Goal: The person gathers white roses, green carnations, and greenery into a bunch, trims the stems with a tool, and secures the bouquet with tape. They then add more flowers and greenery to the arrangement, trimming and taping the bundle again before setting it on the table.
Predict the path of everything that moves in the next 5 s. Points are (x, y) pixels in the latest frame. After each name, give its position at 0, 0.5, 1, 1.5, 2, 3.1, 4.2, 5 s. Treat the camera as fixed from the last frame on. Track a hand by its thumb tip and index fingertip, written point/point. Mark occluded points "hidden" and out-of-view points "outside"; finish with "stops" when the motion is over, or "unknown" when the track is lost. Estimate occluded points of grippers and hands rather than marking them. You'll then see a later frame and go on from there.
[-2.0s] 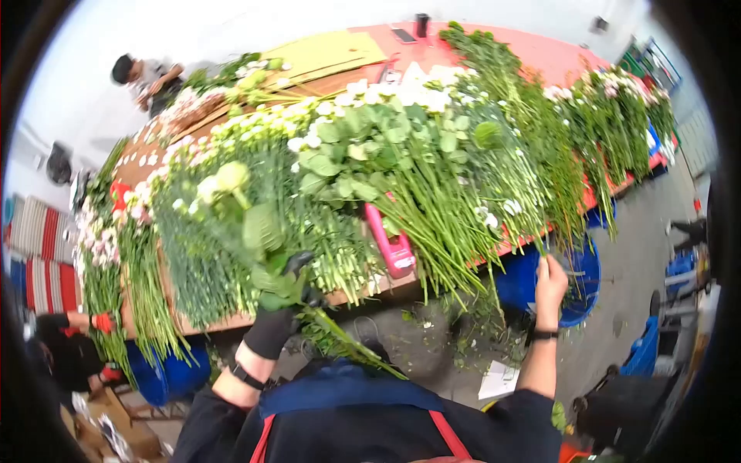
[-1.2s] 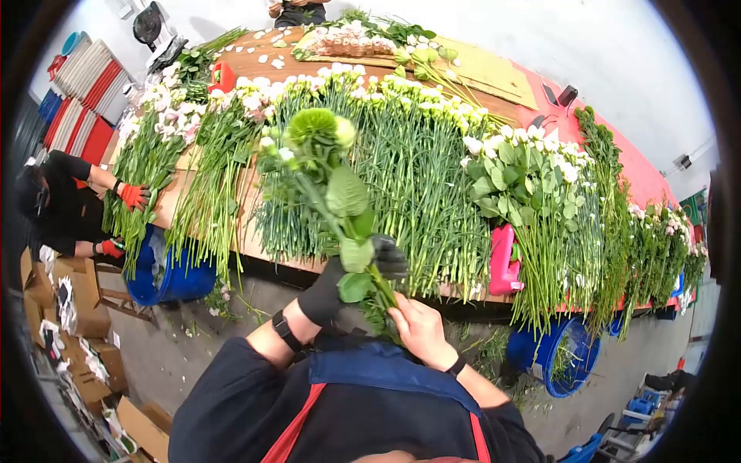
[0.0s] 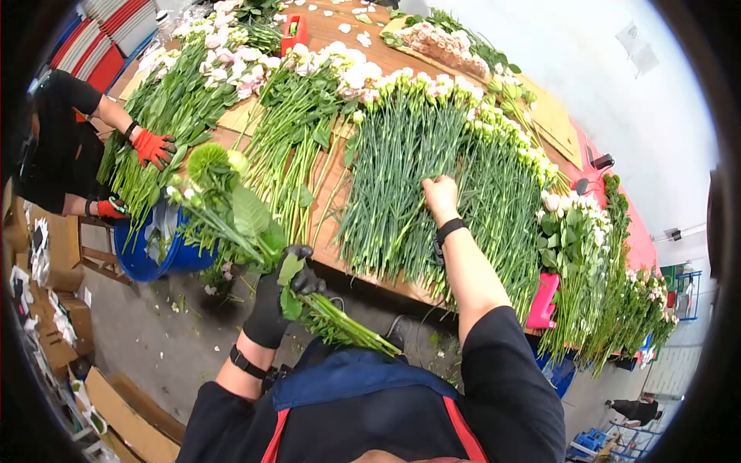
mixed bouquet with pink bloom: (269, 255) (262, 237) (267, 232) (262, 234) (265, 238) (184, 312) (237, 257) (523, 267)
pale pink carnation stem: (437, 174) (436, 170) (431, 189) (432, 187) (334, 187) (149, 290) (200, 208) hidden
pink lisianthus stem: hidden hidden hidden hidden hidden hidden (468, 97) (528, 244)
left hand: (288, 250)/(307, 254) (280, 243)/(300, 244) (287, 241)/(306, 242) (285, 243)/(304, 244) (299, 248)/(311, 237) (192, 309)/(206, 297) (250, 267)/(275, 263) (543, 304)/(544, 296)
right hand: (425, 181)/(430, 185) (427, 179)/(436, 183) (436, 174)/(434, 179) (442, 171)/(438, 172) (383, 271)/(380, 250) (251, 164)/(252, 171) (426, 229)/(421, 227) (501, 340)/(516, 324)

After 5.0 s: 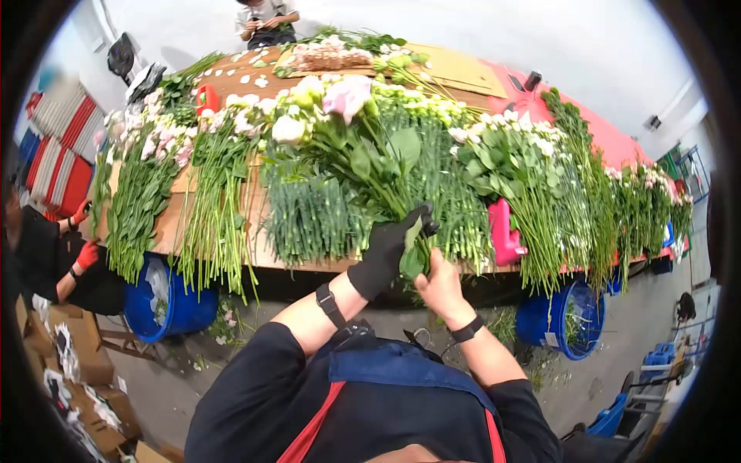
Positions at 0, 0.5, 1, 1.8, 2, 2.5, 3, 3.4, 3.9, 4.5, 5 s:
mixed bouquet with pink bloom: (388, 191) (516, 220) (496, 306) (508, 275) (507, 267) (543, 277) (518, 265) (556, 274) (576, 293) (596, 294) (614, 272)
left hand: (419, 213)/(425, 207) (555, 296)/(566, 288) (510, 317)/(504, 304) (526, 283)/(519, 272) (517, 275)/(512, 270) (560, 285)/(555, 278) (524, 280)/(514, 274) (544, 288)/(539, 280) (588, 306)/(575, 309) (589, 303)/(588, 286) (631, 279)/(643, 267)
right hand: (417, 274)/(429, 252) (530, 291)/(527, 274) (577, 325)/(586, 294) (517, 243)/(519, 247) (538, 254)/(538, 257) (535, 259)/(540, 245) (514, 285)/(510, 286) (580, 276)/(573, 284) (577, 298)/(578, 283) (616, 314)/(612, 308) (622, 309)/(627, 303)

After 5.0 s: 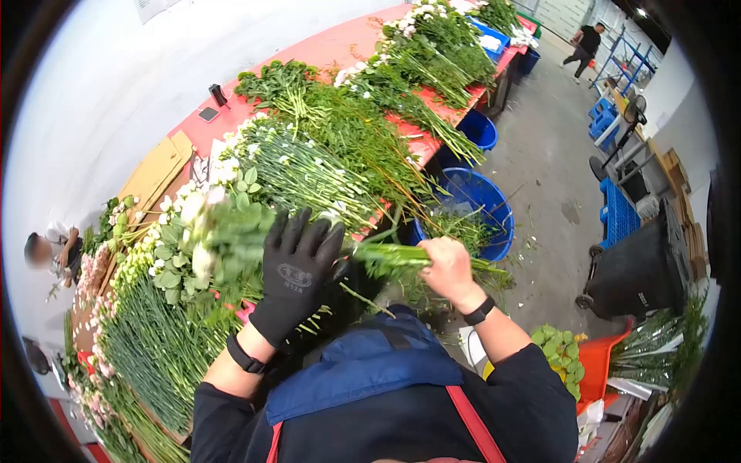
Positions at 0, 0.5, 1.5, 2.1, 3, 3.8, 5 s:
mixed bouquet with pink bloom: (342, 251) (396, 86) (404, 98) stops
mixed bouquet with leafy greenery: hidden hidden (378, 129) (290, 238) (282, 270) (304, 276) (291, 282)
left hand: (341, 267)/(340, 232) (343, 230)/(331, 202) (366, 206)/(352, 191) (327, 245)/(317, 233) (302, 266)/(307, 256) (312, 277)/(318, 274) (318, 290)/(321, 276)
right hand: (422, 262)/(422, 248) (436, 106)/(441, 100) (421, 165)/(420, 157) (393, 237)/(388, 232) (396, 172)/(390, 162) (383, 196)/(391, 196) (419, 291)/(416, 290)

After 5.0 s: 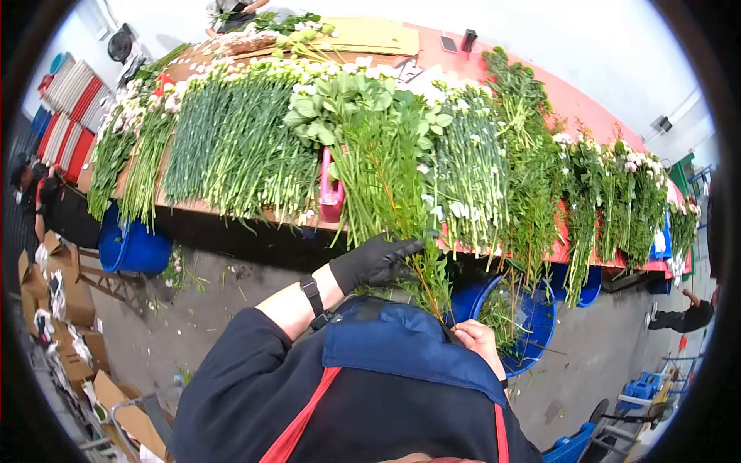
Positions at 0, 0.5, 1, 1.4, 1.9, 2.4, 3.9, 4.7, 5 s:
mixed bouquet with leafy greenery: (399, 220) (337, 224) (329, 188) (364, 164) (389, 160) (379, 161) (335, 185) (342, 184) (334, 183)
white carnation stem: hidden hidden hidden hidden hidden (464, 155) (343, 162) (353, 164) (345, 159)
white rose stem: hidden hidden hidden hidden hidden hidden (420, 154) (436, 139) (429, 139)
left hand: (416, 250)/(425, 244) (348, 241)/(368, 241) (358, 195)/(377, 200) (385, 173)/(400, 181) (407, 167)/(420, 178) (397, 168)/(411, 178) (355, 192)/(368, 192) (362, 190)/(378, 191) (357, 193)/(370, 192)
right hand: (456, 332)/(455, 329) (415, 316)/(414, 312) (460, 221)/(459, 225) (469, 181)/(470, 185) (494, 175)/(495, 177) (460, 169)/(464, 174) (415, 176)/(420, 179) (423, 162)/(426, 166) (420, 161)/(422, 164)

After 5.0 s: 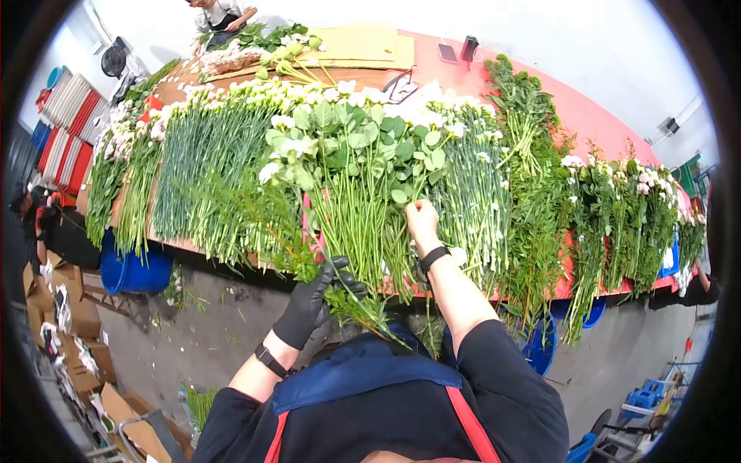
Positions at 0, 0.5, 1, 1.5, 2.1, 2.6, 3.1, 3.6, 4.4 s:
mixed bouquet with leafy greenery: (303, 255) (317, 246) (313, 243) (294, 255) (274, 270) (257, 284) (222, 306) (182, 323) (97, 307)
white rose stem: (419, 179) (379, 217) (317, 229) (271, 231) (253, 244) hidden hidden hidden hidden
green pompom dianthus stem: hidden hidden hidden hidden (434, 212) (252, 249) (189, 288) (147, 317) hidden
left hand: (328, 267)/(344, 261) (341, 269)/(359, 256) (311, 266)/(348, 262) (316, 277)/(341, 274) (301, 275)/(322, 268) (290, 313)/(301, 288) (237, 326)/(261, 314) (200, 350)/(210, 332) (100, 301)/(105, 297)
right hand: (409, 205)/(412, 207) (408, 291)/(407, 285) (363, 307)/(365, 301) (344, 317)/(345, 309) (434, 227)/(441, 226) (283, 301)/(286, 294) (295, 375)/(296, 347) (264, 364)/(255, 349) (139, 303)/(147, 290)

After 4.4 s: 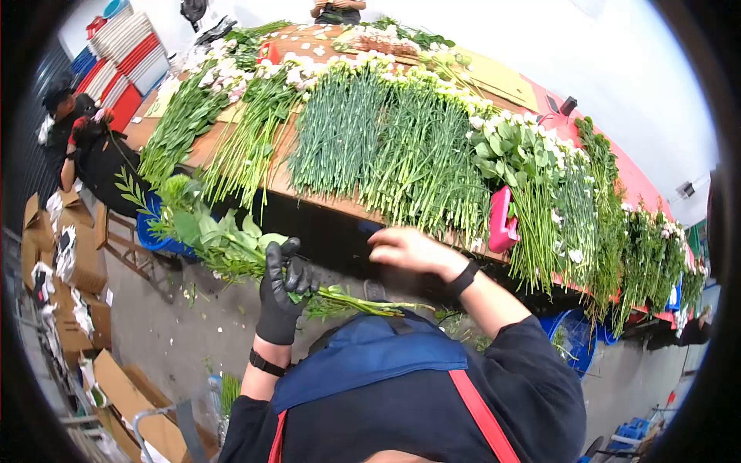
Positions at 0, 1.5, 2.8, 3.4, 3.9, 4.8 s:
mixed bouquet with leafy greenery: (257, 257) (269, 125) (258, 111) (244, 107) (243, 103) (258, 96)
left hand: (269, 248)/(297, 241) (280, 121)/(301, 126) (261, 98)/(284, 102) (256, 102)/(276, 105) (257, 101)/(273, 101) (258, 88)/(264, 82)
right hand: (375, 257)/(374, 243) (373, 122)/(374, 124) (294, 153)/(296, 152) (309, 149)/(308, 154) (312, 123)/(336, 123) (476, 70)/(477, 71)

